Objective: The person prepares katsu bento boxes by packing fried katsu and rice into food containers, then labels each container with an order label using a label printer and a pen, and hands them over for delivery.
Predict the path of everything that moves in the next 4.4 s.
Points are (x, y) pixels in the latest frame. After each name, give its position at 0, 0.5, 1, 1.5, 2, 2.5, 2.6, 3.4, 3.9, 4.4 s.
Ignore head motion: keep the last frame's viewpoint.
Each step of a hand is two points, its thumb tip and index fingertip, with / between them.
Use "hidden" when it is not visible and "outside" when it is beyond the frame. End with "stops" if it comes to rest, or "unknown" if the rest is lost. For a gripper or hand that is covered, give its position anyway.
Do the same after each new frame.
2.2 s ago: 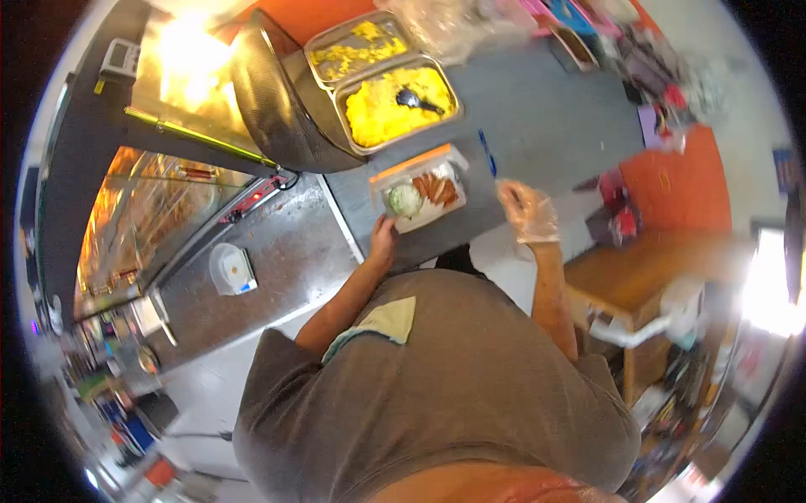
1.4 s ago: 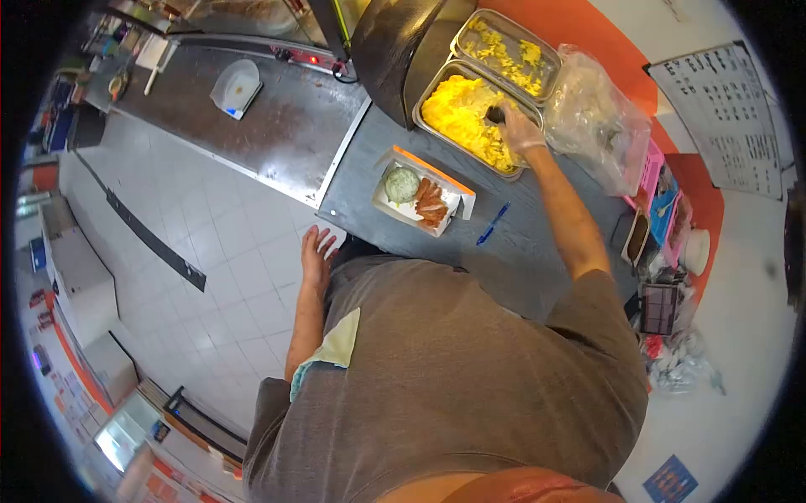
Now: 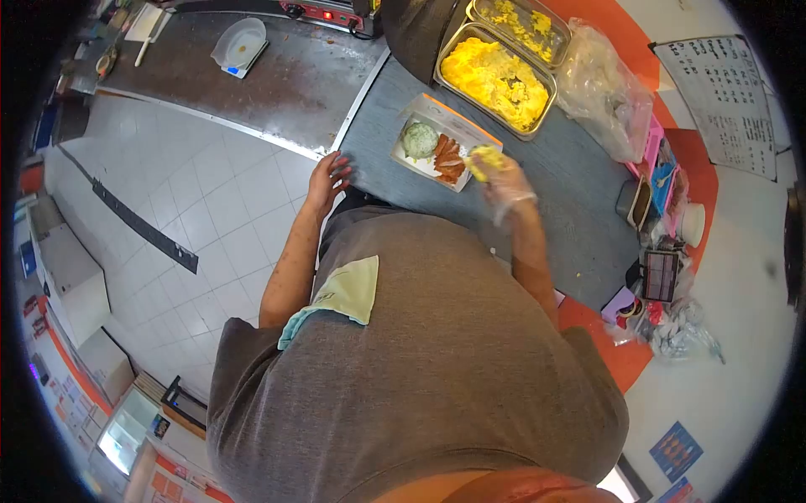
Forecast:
black plastic scoop: (485, 161) (473, 147) (452, 146) (469, 137) (506, 91) stops
portion of scrambled egg: (482, 158) (450, 145) (440, 143) (450, 148) stops
clear packet of green seaweed: hidden hidden hidden hidden hidden hidden hidden (420, 151) (381, 144) (434, 139)
clear packet of green seaweed: hidden hidden hidden hidden hidden hidden hidden (434, 155) (432, 137) (642, 124)
left hand: (331, 156)/(339, 153) (308, 150)/(318, 151) (373, 148)/(378, 143) (396, 157)/(390, 149) (398, 138)/(393, 127) (394, 137)/(387, 131) (396, 136)/(388, 130) (417, 155)/(411, 147) (376, 150)/(375, 147) (512, 149)/(514, 132)
right hand: (474, 158)/(474, 161) (464, 155)/(481, 144) (441, 154)/(453, 150) (468, 153)/(478, 138) (580, 105)/(589, 100) (609, 108)/(612, 104) (620, 108)/(621, 104) (445, 153)/(442, 143) (456, 152)/(464, 141) (646, 142)/(645, 138)

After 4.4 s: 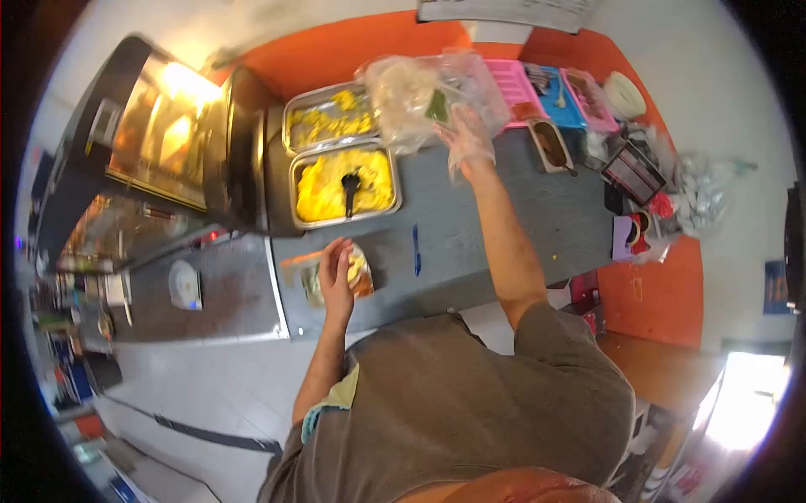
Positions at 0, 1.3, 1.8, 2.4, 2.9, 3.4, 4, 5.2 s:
brown sauce packet: hidden hidden (415, 229) (343, 293) stops
left hand: (344, 255)/(341, 240) (258, 262)/(258, 268) (325, 388)/(325, 393) (310, 361)/(306, 352) (257, 422)/(259, 421) (191, 393)/(211, 362) (172, 289)/(194, 269) (102, 263)/(97, 267)
right hand: (456, 116)/(458, 110) (562, 86)/(568, 84) (411, 192)/(414, 197) (348, 349)/(334, 329) (229, 423)/(217, 413) (194, 378)/(191, 360) (170, 294)/(176, 272) (148, 319)/(149, 315)

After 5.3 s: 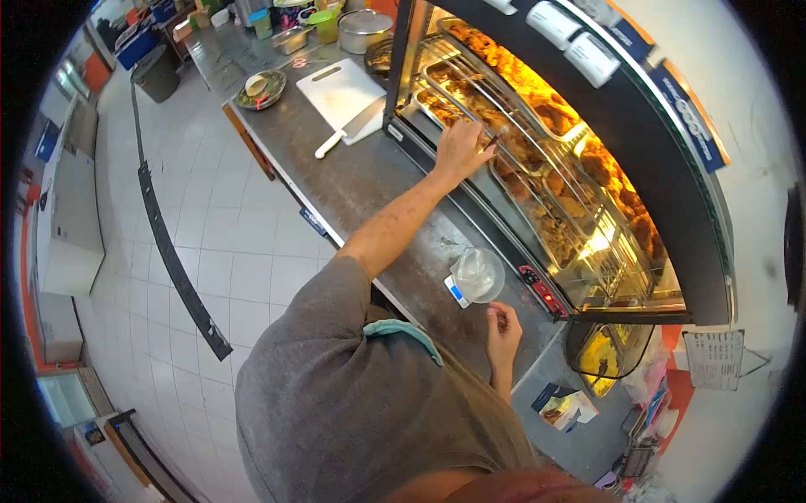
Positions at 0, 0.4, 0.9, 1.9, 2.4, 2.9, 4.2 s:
orange cardboard bento box: (564, 407) (564, 407) (564, 407) (564, 407) (563, 407) (546, 398) (549, 400)
food warmer sliding glass door: (476, 119) (461, 106) (457, 101) (486, 117) stops
left hand: (493, 150)/(481, 138) (434, 98)/(418, 90) (409, 77)/(392, 65) (545, 410)/(556, 392) (568, 404)/(583, 386) (552, 398)/(547, 391) (562, 399)/(552, 393)
right hand: (491, 311)/(493, 306) (426, 269)/(430, 266) (385, 237)/(393, 236) (480, 465)/(482, 463) (561, 462)/(564, 460) (572, 412)/(567, 407) (574, 412)/(567, 409)

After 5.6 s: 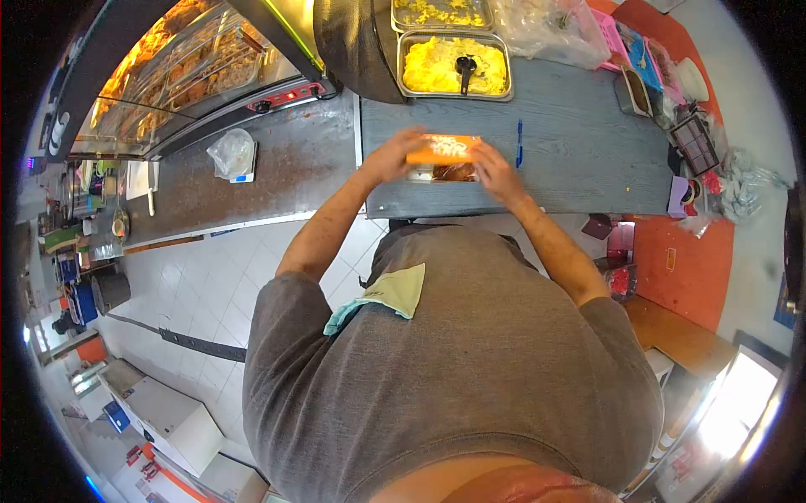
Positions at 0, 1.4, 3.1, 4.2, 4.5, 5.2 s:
orange cardboard bento box: (445, 156) (445, 166) (462, 130) stops
white order label: (54, 145) (54, 145) (55, 147) (456, 118) stops
blue pen: (519, 143) (519, 143) (519, 143) (547, 140) (488, 139) (474, 150)
left hand: (417, 161)/(430, 140) (415, 168)/(417, 141) (59, 158)/(52, 160) (454, 138)/(449, 116) (458, 145)/(447, 122) (458, 147)/(448, 119)
right hand: (475, 165)/(470, 152) (476, 163)/(481, 148) (491, 251)/(502, 249) (541, 142)/(537, 138) (482, 127)/(478, 131) (472, 135)/(470, 138)

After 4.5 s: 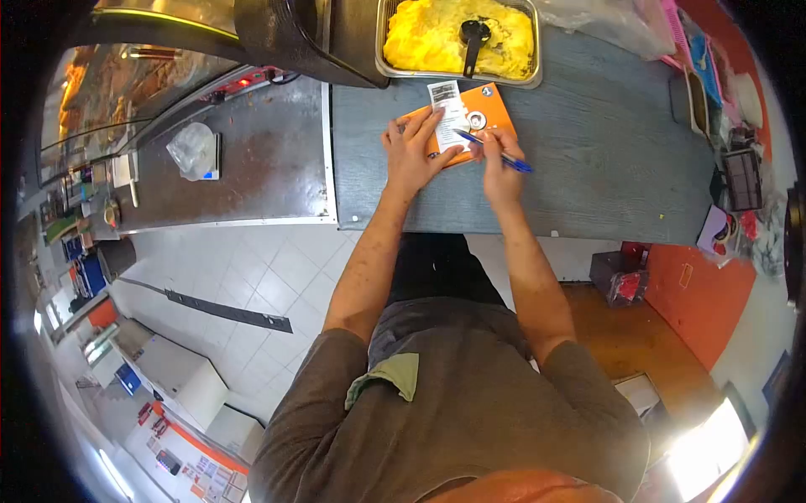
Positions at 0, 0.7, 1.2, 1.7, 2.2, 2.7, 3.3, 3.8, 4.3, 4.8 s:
orange cardboard bento box: (461, 126) (461, 126) (461, 126) (461, 126) (472, 123) (483, 146) (491, 157) (522, 192) (635, 183) (657, 181)
white order label: (450, 116) (444, 116) (445, 114) (446, 116) (485, 134) (524, 200) (535, 216) (578, 256) (683, 220) (705, 223)
blue pen: (495, 151) (474, 161) (475, 155) (517, 157) (565, 136) stops
left hand: (454, 150)/(440, 116) (453, 152)/(441, 114) (455, 150)/(442, 113) (452, 151)/(441, 113) (454, 163)/(468, 132) (469, 191)/(487, 157) (495, 193)/(488, 161) (527, 232)/(522, 201) (626, 220)/(642, 196) (657, 214)/(664, 188)
right hand: (487, 135)/(481, 140) (472, 143)/(469, 146) (468, 138)/(468, 142) (498, 136)/(499, 135) (551, 169)/(563, 147) (510, 297)/(510, 294) (568, 394)/(566, 391) (619, 293)/(625, 290) (684, 265)/(683, 262) (719, 269)/(715, 265)

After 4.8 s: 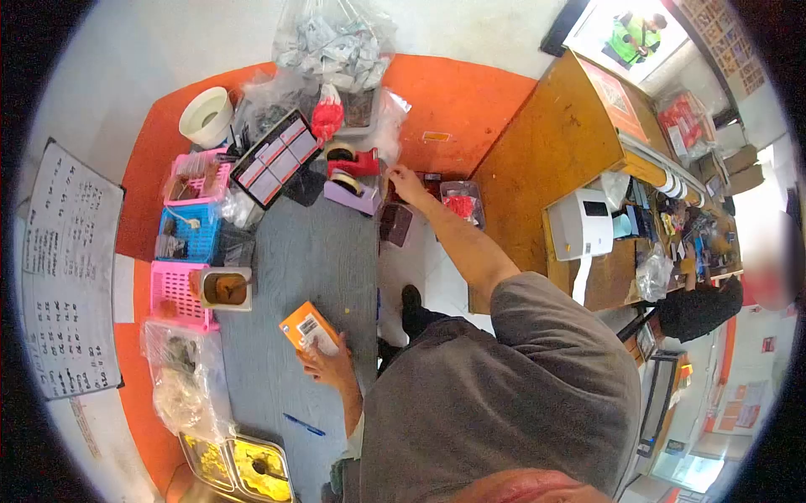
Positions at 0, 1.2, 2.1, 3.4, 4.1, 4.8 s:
orange cardboard bento box: (311, 333) (317, 333) (306, 347) (312, 340) (307, 347) (351, 348)
white order label: (315, 334) (315, 338) (308, 354) (309, 346) (305, 354) (348, 354)
strip of clear tape: hidden (378, 202) (297, 332) hidden hidden hidden
strip of clear tape: hidden hidden hidden (384, 193) (342, 347) hidden
left hand: (338, 337)/(312, 338) (327, 349)/(312, 342) (323, 354)/(307, 347) (329, 360)/(314, 349) (331, 363)/(316, 351) (402, 342)/(375, 337)
right hand: (388, 171)/(387, 171) (380, 203)/(378, 201) (285, 333)/(292, 325) (382, 193)/(383, 194) (341, 352)/(357, 345) (477, 321)/(473, 321)

